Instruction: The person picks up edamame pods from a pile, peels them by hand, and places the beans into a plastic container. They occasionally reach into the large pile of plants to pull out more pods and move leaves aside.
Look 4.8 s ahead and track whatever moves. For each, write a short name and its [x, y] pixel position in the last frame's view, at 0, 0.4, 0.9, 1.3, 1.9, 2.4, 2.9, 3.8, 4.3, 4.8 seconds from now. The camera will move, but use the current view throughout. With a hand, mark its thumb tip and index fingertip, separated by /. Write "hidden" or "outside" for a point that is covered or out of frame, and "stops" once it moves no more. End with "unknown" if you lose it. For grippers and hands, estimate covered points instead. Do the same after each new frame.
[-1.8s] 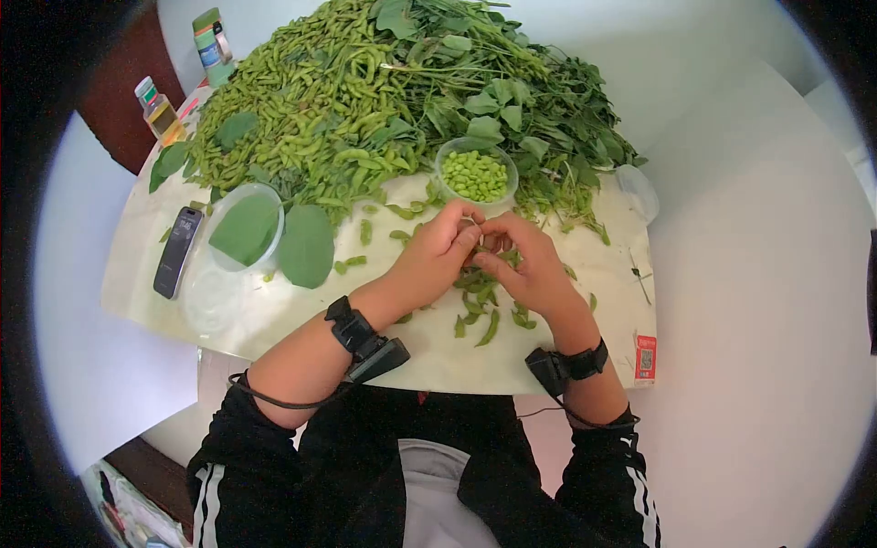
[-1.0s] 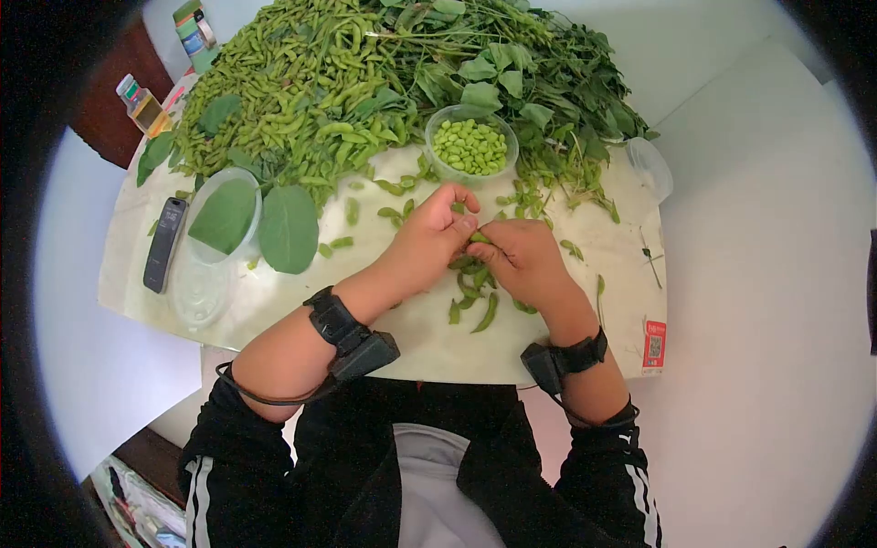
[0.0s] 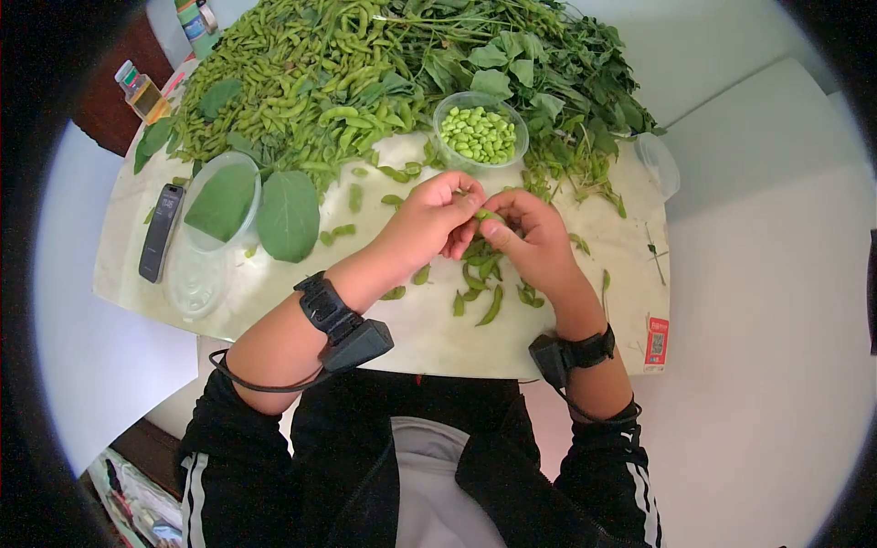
green edamame pod: [486, 215] [491, 233] [479, 209] [494, 218] [493, 217] [492, 221] [495, 217] [492, 214] hidden hidden
left hand: [480, 196]/[481, 203] [480, 194]/[486, 192] [472, 198]/[485, 196] [449, 184]/[461, 194] [484, 222]/[474, 234] [484, 227]/[470, 236] [494, 223]/[484, 235] [488, 229]/[485, 251] [488, 185]/[487, 188] [497, 147]/[500, 133]
right hand: [487, 215]/[485, 216] [486, 249]/[489, 257] [493, 220]/[489, 215] [504, 214]/[493, 209] [493, 223]/[491, 212] [493, 228]/[500, 228] [502, 216]/[498, 214] [489, 219]/[493, 225] [567, 178]/[579, 158] [535, 197]/[530, 194]

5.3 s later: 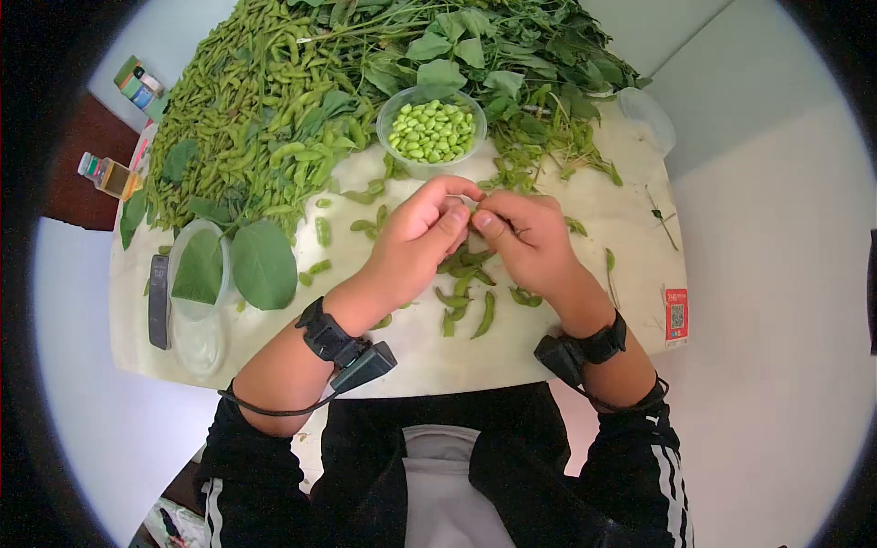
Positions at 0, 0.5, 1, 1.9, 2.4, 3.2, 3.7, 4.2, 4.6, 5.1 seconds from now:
green edamame pod: [471, 208] [461, 206] [455, 201] [478, 240] [465, 232] [446, 221] [446, 200] [462, 208] stops
left hand: [465, 211]/[480, 200] [453, 200]/[466, 213] [442, 178]/[462, 185] [471, 214]/[466, 223] [480, 221]/[479, 232] [440, 189]/[458, 210] [441, 185]/[469, 189] [463, 214]/[481, 206] [462, 220]/[474, 195] [452, 206]/[454, 185]
right hand: [478, 218]/[484, 227] [471, 262]/[476, 253] [508, 197]/[516, 204] [483, 243]/[481, 234] [477, 229]/[482, 225] [473, 238]/[468, 234] [510, 179]/[521, 176] [468, 239]/[485, 233] [467, 237]/[486, 239] [474, 213]/[470, 188]

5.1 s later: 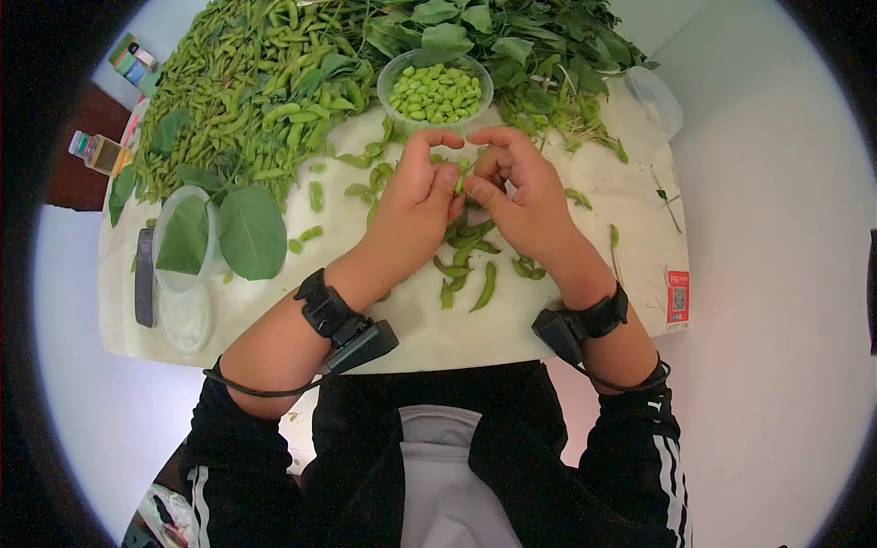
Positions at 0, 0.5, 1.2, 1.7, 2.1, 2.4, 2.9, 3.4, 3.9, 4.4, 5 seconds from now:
green edamame pod: [462, 175] [460, 172] [474, 192] [489, 179] [477, 173] [473, 189] [474, 194] [471, 191] [510, 160] hidden hidden
left hand: [456, 168]/[458, 146] [450, 169]/[438, 151] [466, 178]/[467, 147] [470, 178]/[467, 147] [479, 184]/[468, 175] [487, 194]/[468, 185] [494, 203]/[464, 192] [491, 201]/[472, 205] [457, 170]/[451, 221] [433, 43]/[444, 89] [350, 131]/[324, 109]
right hand: [478, 177]/[475, 151] [459, 196]/[457, 164] [476, 182]/[479, 168] [495, 159]/[489, 168] [486, 169]/[497, 174] [485, 191]/[491, 189] [485, 187]/[490, 196] [494, 196]/[492, 189] [523, 149]/[520, 156] [583, 114]/[564, 116] [541, 78]/[557, 56]

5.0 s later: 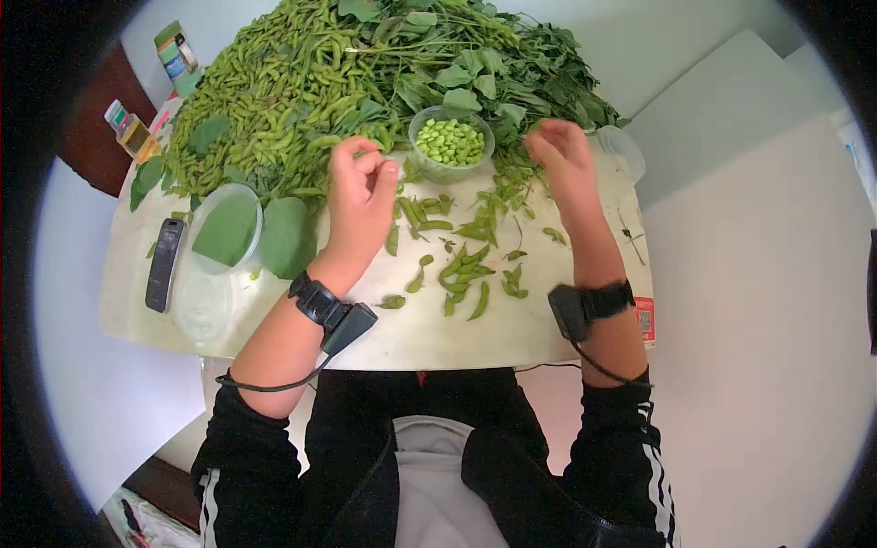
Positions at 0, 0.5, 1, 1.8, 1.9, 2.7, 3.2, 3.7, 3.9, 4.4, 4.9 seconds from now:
green edamame pod: hidden [465, 236] [437, 214] [445, 225] [446, 227] [447, 208] [447, 211] [445, 213] [447, 217] [438, 212] [461, 215]
left hand: [393, 165]/[376, 145] [410, 180]/[398, 161] [435, 195]/[438, 184] [446, 212]/[446, 205] [446, 210]/[446, 206] [442, 201]/[449, 199] [441, 207]/[446, 201] [439, 200]/[437, 195] [448, 205]/[442, 199] [441, 217]/[428, 187] [447, 227]/[440, 198]
right hand: [531, 139]/[543, 122] [473, 244]/[477, 231] [444, 211]/[447, 207] [445, 237]/[452, 236] [452, 239]/[455, 232] [440, 224]/[456, 225] [447, 226]/[453, 223] [450, 224]/[454, 217] [445, 210]/[450, 217] [450, 209]/[454, 207] [453, 235]/[465, 235]

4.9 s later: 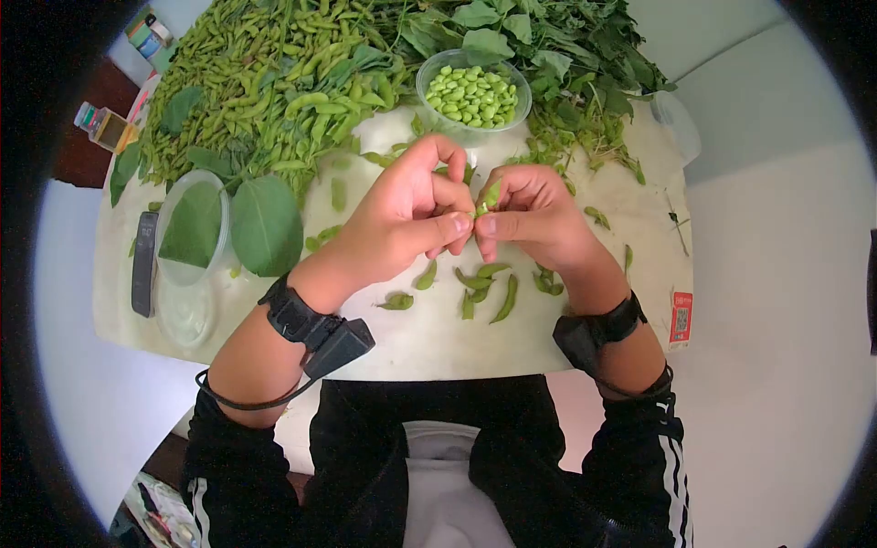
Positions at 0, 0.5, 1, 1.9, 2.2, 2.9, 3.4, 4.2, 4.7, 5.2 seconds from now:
green edamame pod: [488, 200] [476, 204] [471, 203] [462, 200] [473, 185] [477, 191] [467, 197] [481, 174] [484, 204] [482, 198]
left hand: [469, 220]/[459, 176] [447, 202]/[452, 185] [469, 192]/[466, 184] [461, 171]/[456, 164] [469, 189]/[468, 175] [472, 199]/[478, 187] [438, 134]/[444, 135] [470, 182]/[479, 158] [477, 201]/[473, 164] [482, 216]/[466, 209]
right hand: [476, 226]/[493, 226] [485, 221]/[479, 221] [459, 228]/[465, 221] [465, 214]/[474, 200] [473, 208]/[483, 203] [485, 192]/[486, 216] [487, 194]/[490, 211] [499, 178]/[488, 194] [492, 206]/[492, 228] [496, 201]/[499, 208]

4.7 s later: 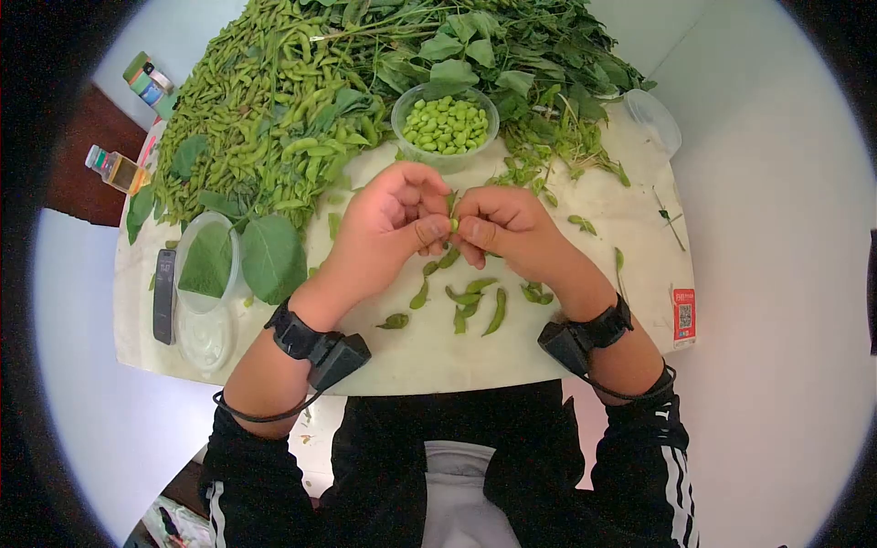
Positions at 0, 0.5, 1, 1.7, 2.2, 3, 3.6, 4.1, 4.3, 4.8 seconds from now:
green edamame pod: [454, 223] [455, 218] [450, 219] [433, 195] [445, 224] [438, 221] [477, 196] hidden hidden hidden
left hand: [446, 221]/[441, 188] [456, 235]/[442, 230] [447, 221]/[449, 259] [420, 191]/[438, 220] [440, 227]/[429, 233] [436, 226]/[427, 244] [427, 195]/[438, 200] [418, 213]/[428, 199] [427, 235]/[439, 224] [429, 220]/[434, 208]
right hand: [460, 224]/[463, 244] [469, 219]/[472, 226] [461, 237]/[467, 239] [537, 131]/[551, 113] [458, 233]/[469, 227] [453, 238]/[464, 237] [484, 201]/[496, 206] [568, 123]/[558, 119] [541, 135]/[533, 129] [507, 151]/[502, 143]

